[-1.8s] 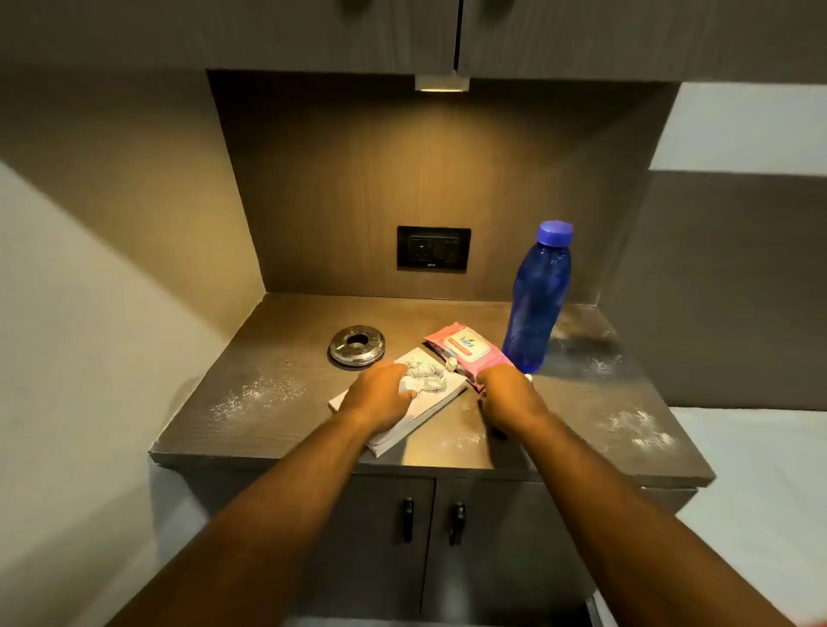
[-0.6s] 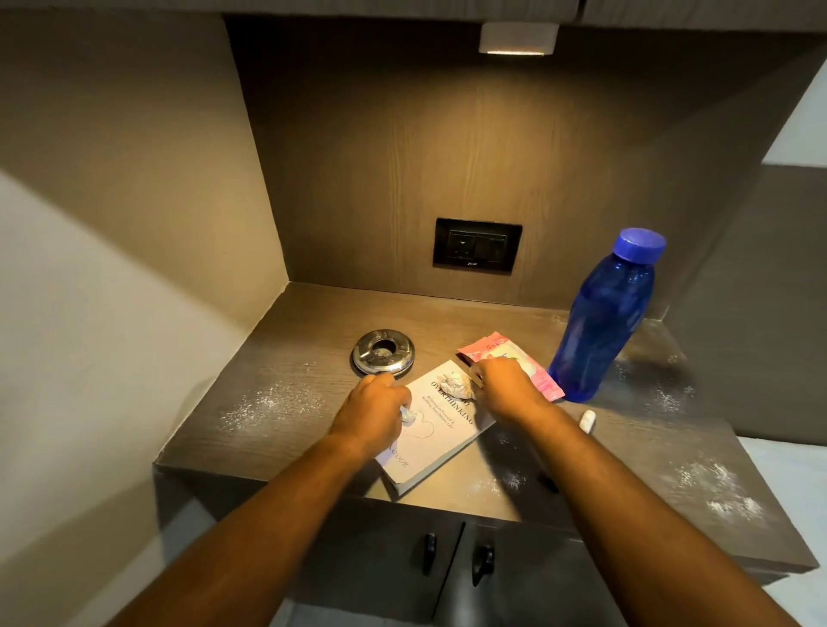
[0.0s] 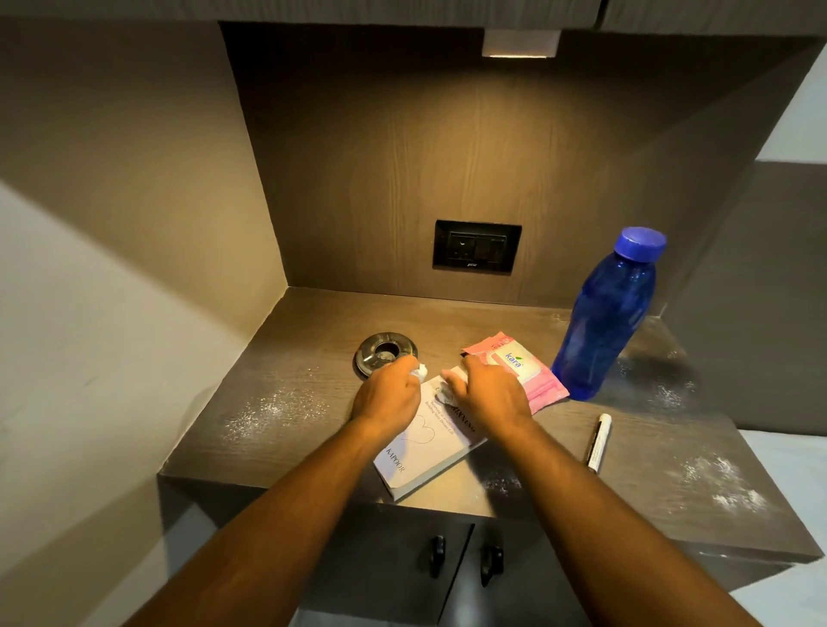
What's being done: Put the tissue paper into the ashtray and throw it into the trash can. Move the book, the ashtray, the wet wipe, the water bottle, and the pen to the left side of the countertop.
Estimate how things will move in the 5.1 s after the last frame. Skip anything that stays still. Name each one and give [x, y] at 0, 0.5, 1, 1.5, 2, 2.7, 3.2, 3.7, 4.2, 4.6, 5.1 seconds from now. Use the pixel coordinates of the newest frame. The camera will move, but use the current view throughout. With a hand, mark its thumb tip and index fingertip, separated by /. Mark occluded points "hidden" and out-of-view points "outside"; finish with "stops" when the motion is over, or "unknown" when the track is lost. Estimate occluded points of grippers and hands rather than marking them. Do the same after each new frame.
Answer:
crumpled white tissue: [420, 372] [531, 520] outside hidden hidden hidden hidden hidden hidden hidden hidden
crumpled white tissue: [452, 380] [511, 358] outside hidden hidden hidden hidden hidden hidden hidden hidden
white paperback book: [429, 434] [429, 434] [429, 434] [429, 434] [429, 434] [429, 434] [431, 436] [439, 419] [302, 331] [282, 333] [289, 313]
left hand: [411, 369]/[418, 379] [428, 363]/[430, 385] outside outside outside outside [394, 453]/[388, 432] [395, 411]/[403, 414] [265, 347]/[269, 339] [257, 376]/[258, 369] [259, 349]/[270, 344]
right hand: [447, 369]/[460, 373] [504, 359]/[501, 381] outside outside outside [597, 607]/outside [426, 469]/[432, 471] [442, 447]/[455, 445] [302, 372]/[316, 348] [295, 368]/[298, 366] [303, 360]/[305, 355]

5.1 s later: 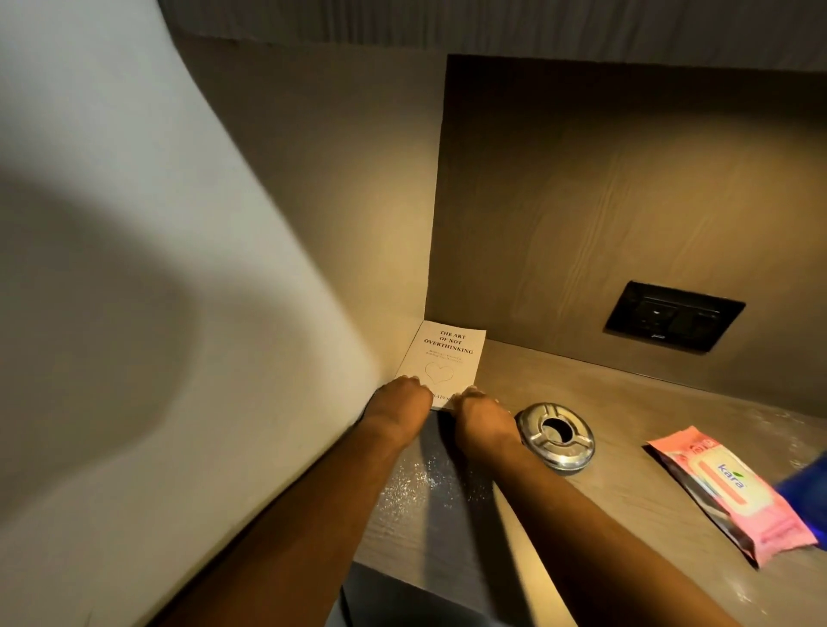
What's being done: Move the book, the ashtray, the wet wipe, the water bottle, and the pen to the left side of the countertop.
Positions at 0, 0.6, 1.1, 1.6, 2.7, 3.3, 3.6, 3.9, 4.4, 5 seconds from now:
white paperback book: [442, 362] [439, 397] stops
round metal ashtray: [556, 436] [554, 436] [474, 373] [452, 375] [444, 379] stops
pink wet wipes pack: [731, 493] [731, 493] [731, 493] [731, 493] [580, 386] [460, 331] [458, 335] stops
blue water bottle: [808, 498] [808, 498] [808, 498] [808, 498] [808, 498] [808, 498] [808, 498] [808, 498] outside [741, 377]
left hand: [411, 401]/[418, 394] [519, 410]/[523, 413] [442, 370]/[455, 362] [432, 369]/[434, 366] [563, 384]/[574, 372] [446, 355]/[438, 340] [458, 356]/[448, 352] [532, 387]/[515, 377] outside [697, 446]/[716, 380]
right hand: [456, 422]/[454, 413] [576, 425]/[591, 446] [493, 381]/[492, 385] [478, 374]/[481, 382] [601, 398]/[598, 400] [476, 357]/[474, 352] [476, 355]/[470, 354] [651, 371]/[641, 396] outside [723, 366]/[777, 356]

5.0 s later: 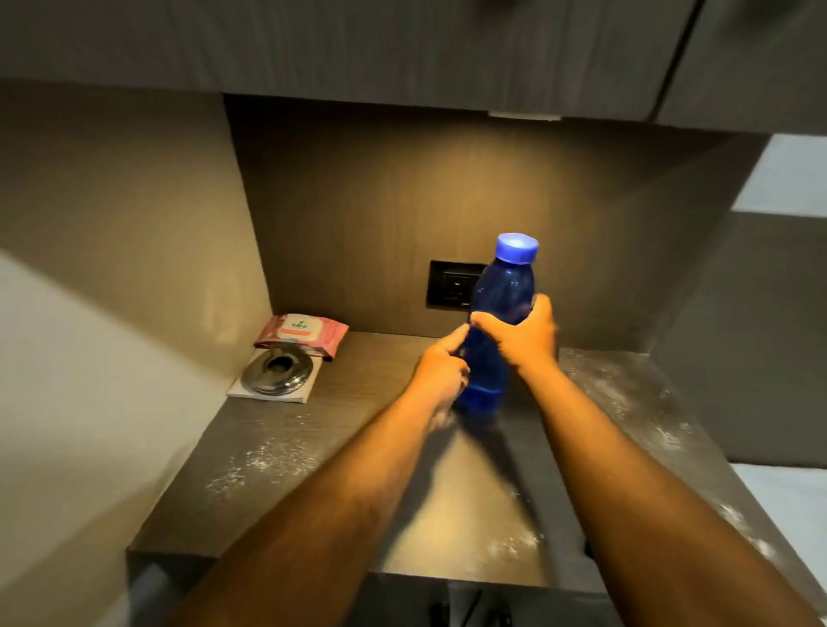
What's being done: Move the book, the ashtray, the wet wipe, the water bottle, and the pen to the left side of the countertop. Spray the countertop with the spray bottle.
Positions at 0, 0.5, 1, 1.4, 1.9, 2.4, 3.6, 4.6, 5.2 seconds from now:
blue water bottle: [498, 323] [364, 291] [346, 294] stops
white marker with black cap: [595, 496] [595, 496] [595, 496] [595, 496] [587, 480] [338, 387] [317, 380] stops
left hand: [462, 382]/[477, 328] [344, 360]/[358, 330] [327, 359]/[337, 331] [410, 405]/[419, 394] [581, 519]/[565, 517] [338, 423]/[338, 431] [399, 423]/[398, 423] outside outside
right hand: [474, 316]/[516, 302] [346, 286]/[387, 269] [341, 292]/[380, 271] [564, 440]/[577, 465] [573, 462]/[587, 476] [340, 390]/[344, 387] [464, 417]/[462, 426] outside outside

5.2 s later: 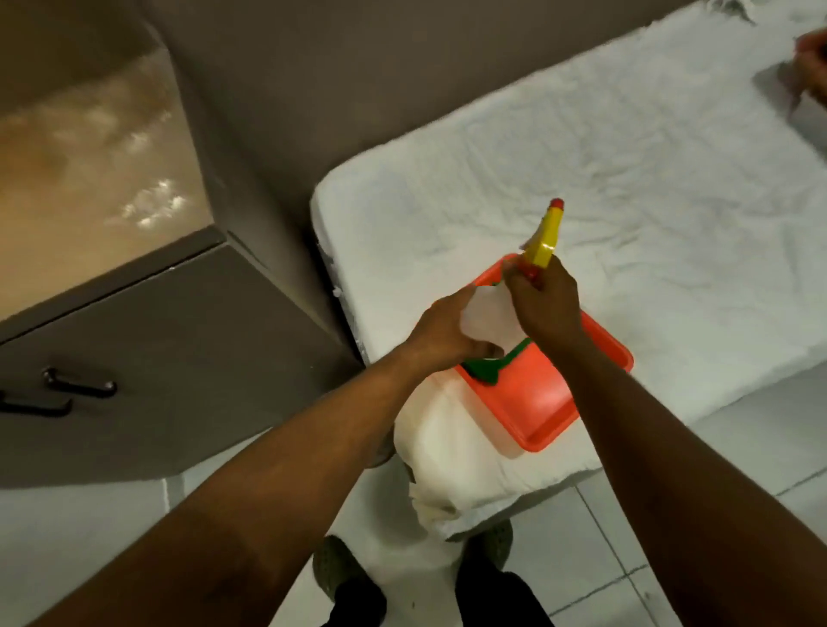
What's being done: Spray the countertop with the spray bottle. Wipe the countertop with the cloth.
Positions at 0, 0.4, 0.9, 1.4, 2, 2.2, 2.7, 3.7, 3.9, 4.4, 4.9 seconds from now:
spray bottle with yellow nozzle: [504, 304] [132, 303] outside outside outside outside outside [521, 353] [560, 355] [573, 369] [573, 369]
green cloth: [491, 366] [491, 366] [491, 366] [491, 366] [491, 366] [491, 366] [491, 366] [491, 366] [499, 325] [501, 326] [461, 320]
left hand: [505, 355]/[477, 288] [181, 343]/[145, 278] outside outside outside outside outside [451, 361]/[450, 331] [471, 338]/[470, 321] [487, 328]/[473, 324] [453, 287]/[459, 283]
right hand: [507, 265]/[512, 266] [35, 196]/[86, 200] outside outside outside outside outside [524, 322]/[523, 347] [569, 327]/[569, 350] [501, 344]/[509, 347] [482, 288]/[465, 302]

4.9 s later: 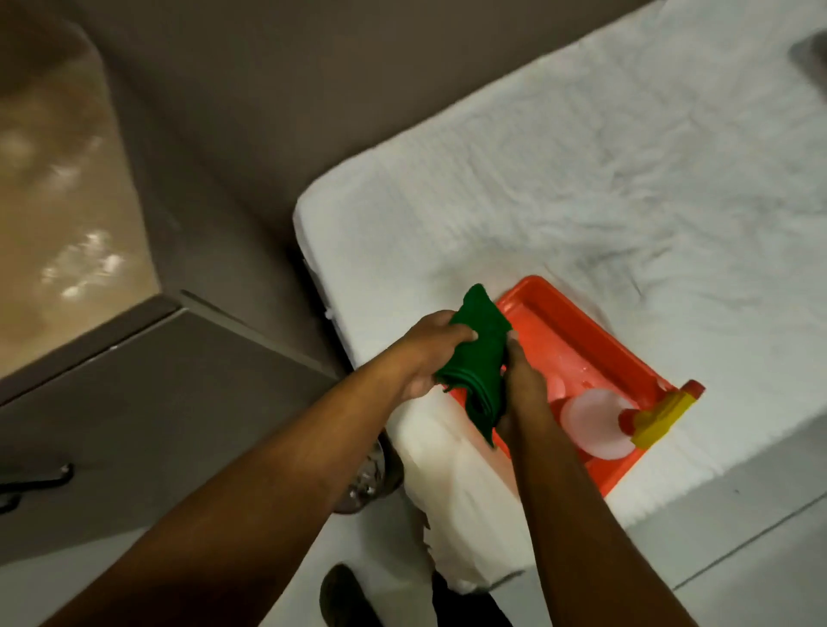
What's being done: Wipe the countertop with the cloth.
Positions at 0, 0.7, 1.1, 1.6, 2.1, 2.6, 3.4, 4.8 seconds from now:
green cloth: [477, 359] outside outside outside [206, 235] outside [19, 183] [58, 305]
left hand: [472, 335]/[479, 329] outside outside outside outside outside outside outside
right hand: [506, 332]/[484, 347] outside outside outside [65, 228]/[123, 179] outside outside outside

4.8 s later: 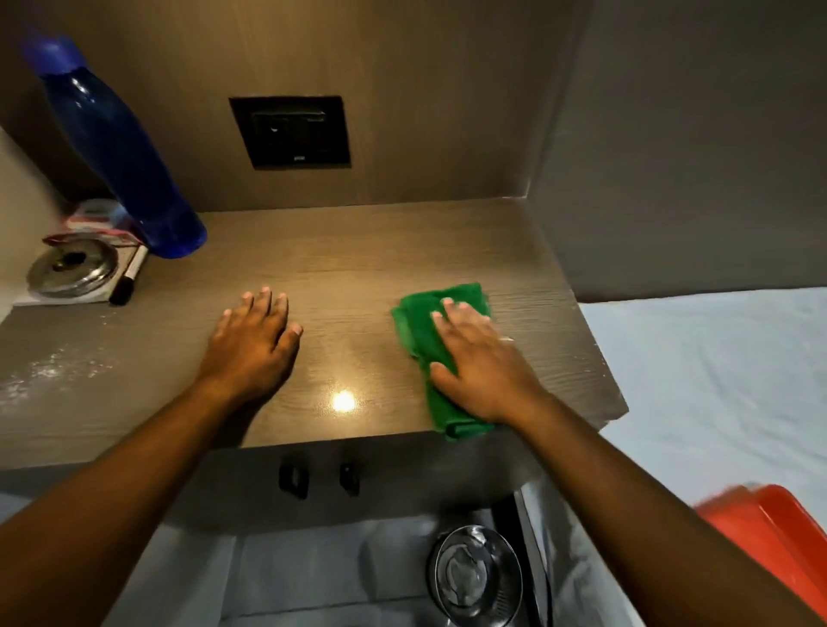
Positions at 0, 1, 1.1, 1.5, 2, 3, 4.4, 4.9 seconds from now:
green cloth: [446, 356] [573, 355] [568, 353] [521, 341] [402, 309] [357, 234] [215, 389] [198, 390]
left hand: [297, 323]/[280, 292] [297, 323]/[282, 292] [297, 324]/[282, 292] [299, 323]/[283, 290] [296, 320]/[280, 287] [294, 321]/[280, 286] [166, 354]/[167, 325] [242, 363]/[216, 320]
right hand: [432, 363]/[441, 309] [561, 341]/[587, 306] [528, 339]/[552, 300] [493, 333]/[512, 293] [379, 313]/[380, 270] [341, 245]/[337, 212] [167, 366]/[198, 331] [354, 325]/[377, 304]

